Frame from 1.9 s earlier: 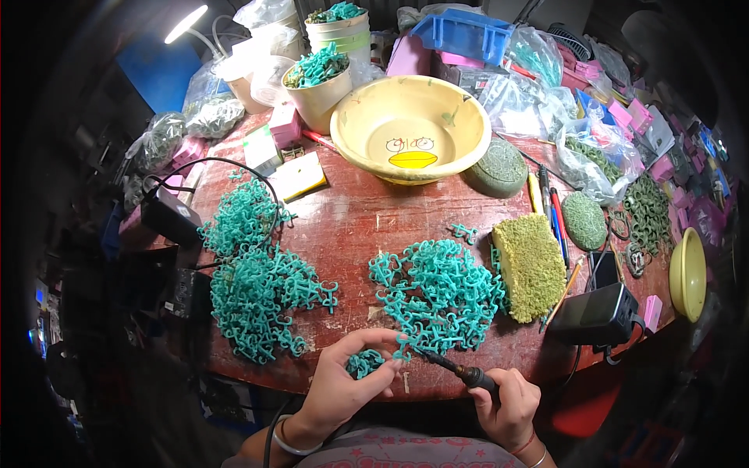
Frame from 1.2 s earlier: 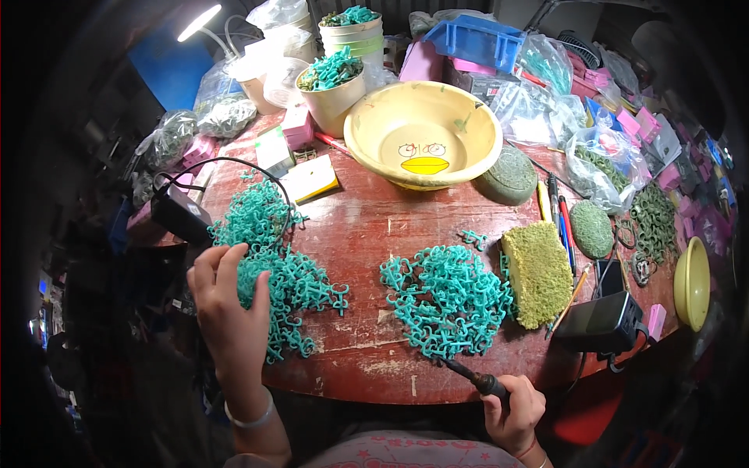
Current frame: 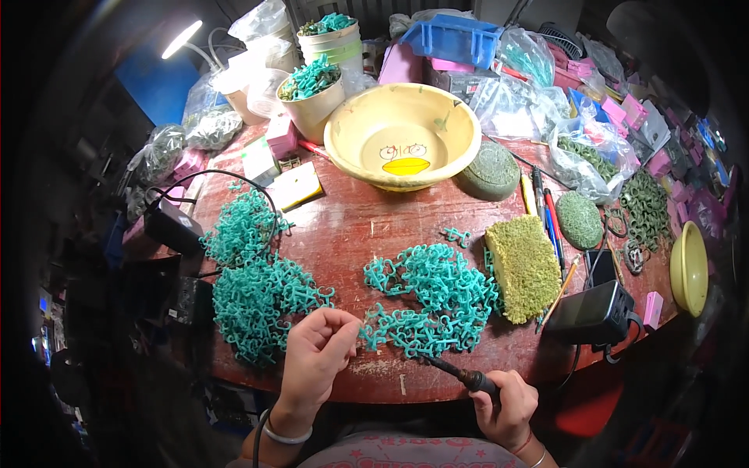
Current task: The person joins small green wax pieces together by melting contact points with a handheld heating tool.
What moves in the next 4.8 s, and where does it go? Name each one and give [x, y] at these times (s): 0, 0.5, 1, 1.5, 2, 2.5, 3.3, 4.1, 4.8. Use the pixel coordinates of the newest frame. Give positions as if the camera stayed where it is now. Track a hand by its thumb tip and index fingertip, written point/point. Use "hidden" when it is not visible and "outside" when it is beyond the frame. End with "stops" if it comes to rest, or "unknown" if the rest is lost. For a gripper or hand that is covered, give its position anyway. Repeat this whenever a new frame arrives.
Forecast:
black handheld heating tool: [470, 379] [472, 378] [482, 364] [425, 333] [443, 330] [459, 327] [539, 360] [471, 377] [518, 370]
small green wax piece: [364, 331] [360, 339] [398, 359] [415, 368] [402, 360] [408, 357] [411, 355] stops
left hand: [352, 325]/[354, 322] [354, 338]/[351, 333] [387, 361]/[389, 352] [392, 376]/[406, 364] [396, 370]/[392, 351] [405, 370]/[395, 346] [409, 372]/[415, 343] [412, 374]/[423, 338] [413, 372]/[423, 337]
right hand: [467, 389]/[485, 381] [467, 389]/[484, 382] [471, 375]/[487, 365] [428, 367]/[440, 342] [437, 359]/[451, 345] [449, 354]/[462, 343] [527, 373]/[539, 367] [464, 389]/[488, 380] [508, 376]/[520, 373]

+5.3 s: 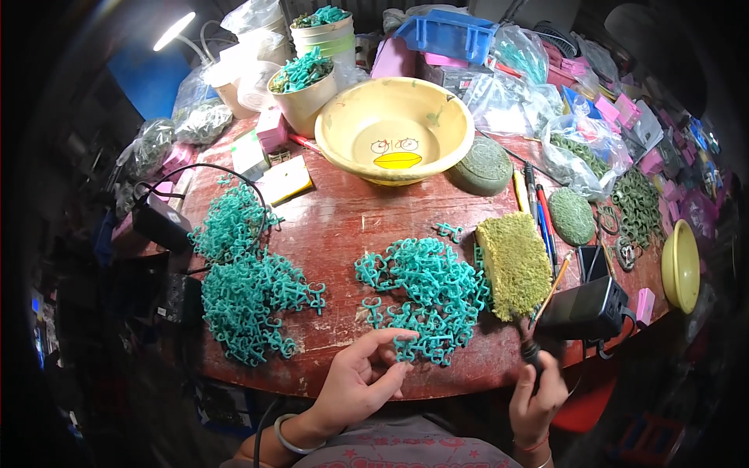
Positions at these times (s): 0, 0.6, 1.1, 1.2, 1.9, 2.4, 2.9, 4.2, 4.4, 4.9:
black handheld heating tool: [530, 350] [469, 374] [498, 379] [526, 361] [501, 348] [497, 348] [541, 339] [468, 374] [499, 380] [542, 348]
small green wax piece: [405, 349] [406, 349] [406, 349] [406, 349] [362, 353] hidden hidden hidden hidden hidden
left hand: [404, 370]/[413, 335] [401, 373]/[411, 335] [404, 370]/[412, 336] [405, 370]/[412, 335] [388, 353]/[383, 344] [380, 355]/[384, 349] [398, 368]/[389, 356] [402, 369]/[405, 337] stops
right hand: [523, 365]/[533, 357] [464, 387]/[487, 379] [483, 387]/[498, 378] [524, 370]/[528, 364] [497, 362]/[507, 356] [495, 362]/[506, 354] [540, 359]/[555, 350] [463, 385]/[486, 379] [487, 387]/[503, 378] [540, 362]/[555, 361]

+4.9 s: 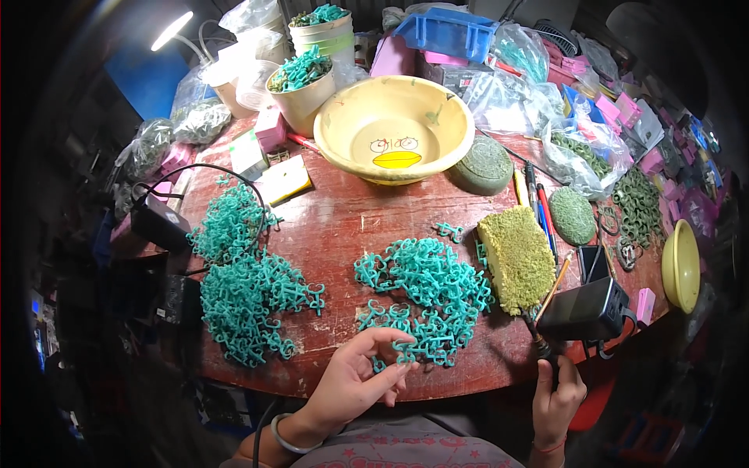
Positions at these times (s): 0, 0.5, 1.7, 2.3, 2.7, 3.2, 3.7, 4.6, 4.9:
black handheld heating tool: [542, 347] [515, 360] [486, 363] [534, 343] [484, 371] [474, 374] [470, 374] [542, 335] [544, 337]
small green wax piece: [404, 351] [403, 352] [364, 348] hidden hidden hidden hidden hidden hidden
small green wax piece: hidden hidden hidden [397, 353] [410, 347] [411, 349] [414, 349] [410, 350] [406, 350]
left hand: [405, 369]/[406, 338] [403, 369]/[406, 338] [385, 343]/[379, 339] [398, 365]/[388, 357] [409, 366]/[408, 336] [406, 368]/[413, 335] [406, 372]/[417, 338] [408, 367]/[413, 338] [405, 369]/[406, 339]
right hand: [540, 362]/[554, 361] [509, 372]/[522, 367] [481, 374]/[500, 368] [533, 358]/[548, 355] [480, 382]/[498, 375] [471, 386]/[491, 379] [466, 387]/[488, 380] [540, 351]/[554, 346] [538, 358]/[548, 352]

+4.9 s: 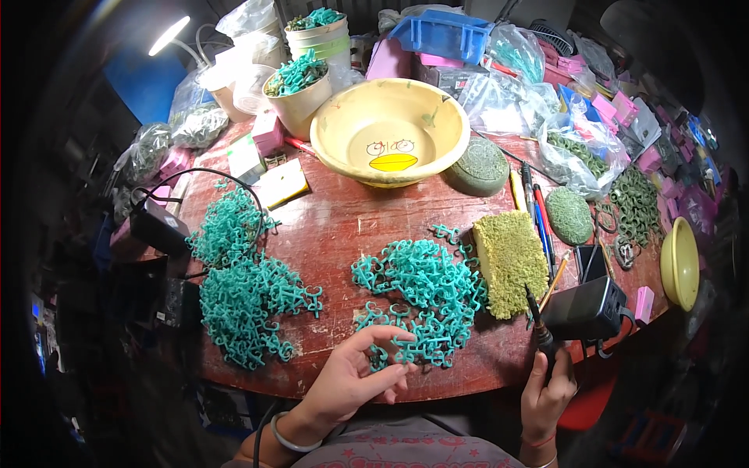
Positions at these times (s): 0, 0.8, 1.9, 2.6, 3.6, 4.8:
black handheld heating tool: [543, 337] [515, 344] [532, 335] [528, 339] [431, 340] [535, 344]
left hand: [404, 369]/[406, 340] [399, 356]/[402, 351] [400, 367]/[400, 331] [396, 362]/[401, 323] [409, 370]/[403, 335] [403, 362]/[405, 329]
right hand: [538, 358]/[547, 351] [513, 360]/[523, 352] [531, 353]/[542, 346] [523, 357]/[532, 350] [442, 357]/[454, 344] [530, 363]/[543, 355]

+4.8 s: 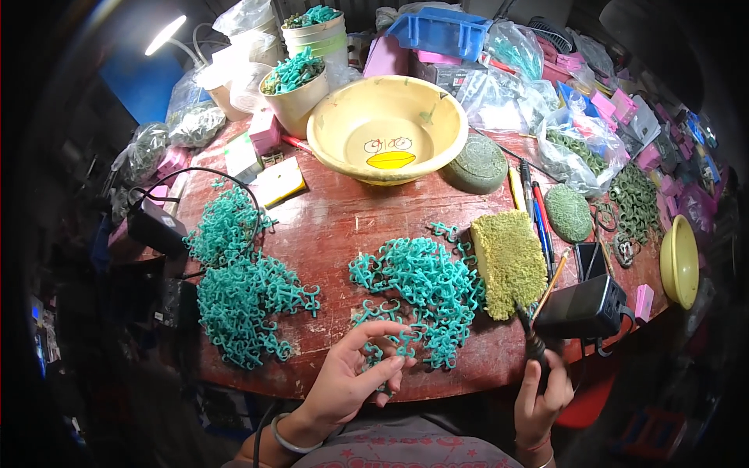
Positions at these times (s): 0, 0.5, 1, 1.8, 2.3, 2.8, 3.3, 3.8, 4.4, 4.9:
black handheld heating tool: [534, 343] [468, 371] [467, 371] [534, 336] [529, 338] [526, 339] [526, 338] [533, 337] [476, 372] [472, 373]
small green wax piece: [404, 343] [404, 346] [404, 346] [404, 348] [393, 367] hidden hidden hidden hidden hidden
small green wax piece: hidden hidden hidden hidden hidden hidden [396, 343] [404, 353] [410, 348] [412, 349]
handful of green wax pieces: [372, 355] [372, 355] [373, 355] [373, 356] [390, 369] [380, 358] [369, 347] [376, 355] stops
left hand: [400, 362]/[402, 329] [400, 362]/[406, 330] [401, 363]/[403, 330] [402, 365]/[405, 332] [415, 386]/[410, 369] [412, 385]/[420, 368] [392, 354]/[385, 344] [405, 370]/[398, 339] [409, 368]/[407, 338] [407, 369]/[408, 337]
right hand: [529, 362]/[542, 354] [462, 382]/[483, 375] [461, 383]/[483, 375] [533, 351]/[546, 349] [525, 354]/[537, 349] [523, 353]/[535, 348] [523, 352]/[535, 347] [531, 353]/[543, 349] [471, 384]/[491, 378] [467, 385]/[489, 378]

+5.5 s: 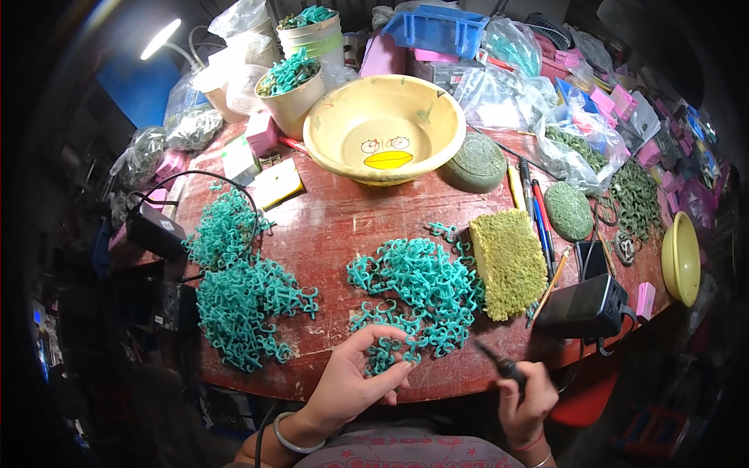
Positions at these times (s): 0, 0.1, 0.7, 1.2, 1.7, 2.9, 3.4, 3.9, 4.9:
black handheld heating tool: [506, 367] [535, 348] [481, 374] [473, 375] [472, 375] [547, 333] [540, 331] [539, 335] [479, 378]
handful of green wax pieces: [380, 357] [381, 357] [378, 356] [379, 358] [381, 358] [263, 326] hidden hidden hidden
left hand: [410, 368]/[407, 339] [408, 366]/[407, 338] [411, 367]/[409, 336] [410, 369]/[411, 340] [408, 371]/[411, 341] [290, 319]/[275, 289] [230, 296]/[222, 272] [346, 333]/[347, 326] [403, 372]/[408, 342]
right hand: [495, 376]/[513, 370] [524, 362]/[540, 358] [473, 386]/[494, 378] [466, 387]/[490, 379] [465, 387]/[490, 377] [541, 359]/[551, 349] [542, 355]/[554, 346] [539, 357]/[551, 347] [472, 389]/[494, 379]

